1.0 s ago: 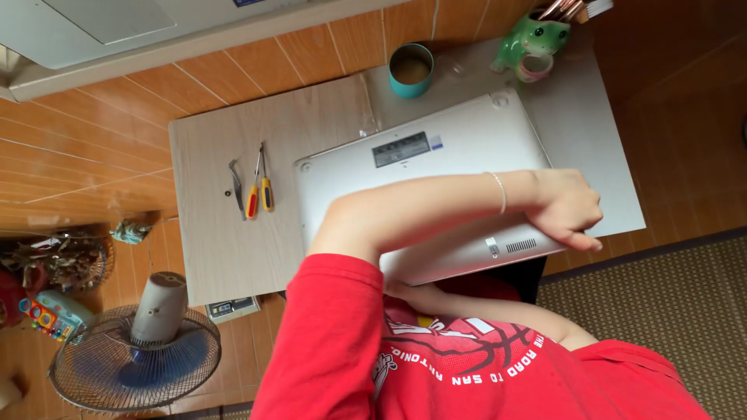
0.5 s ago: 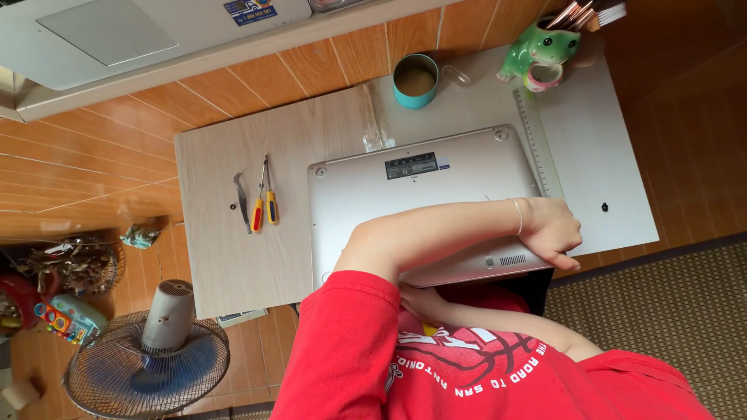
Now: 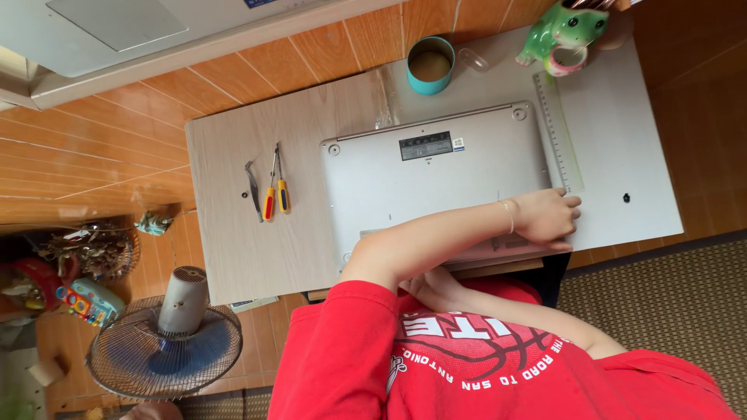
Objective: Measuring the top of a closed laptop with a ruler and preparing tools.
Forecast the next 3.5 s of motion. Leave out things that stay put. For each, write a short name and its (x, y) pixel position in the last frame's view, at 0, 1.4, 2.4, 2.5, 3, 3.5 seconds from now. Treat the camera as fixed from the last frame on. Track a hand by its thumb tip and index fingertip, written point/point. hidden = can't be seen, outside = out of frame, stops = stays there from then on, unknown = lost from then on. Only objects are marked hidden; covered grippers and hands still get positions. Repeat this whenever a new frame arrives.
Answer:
teal cup: (431, 66) (431, 66) (431, 66) (431, 66) (422, 57) (402, 99)
left hand: (565, 252)/(547, 230) (347, 210)/(335, 210) (340, 223)/(326, 218) stops
right hand: (408, 250)/(402, 254) (517, 195)/(515, 179) (512, 196)/(532, 172) (512, 190)/(534, 163) (439, 84)/(439, 54) (427, 123)/(425, 115)

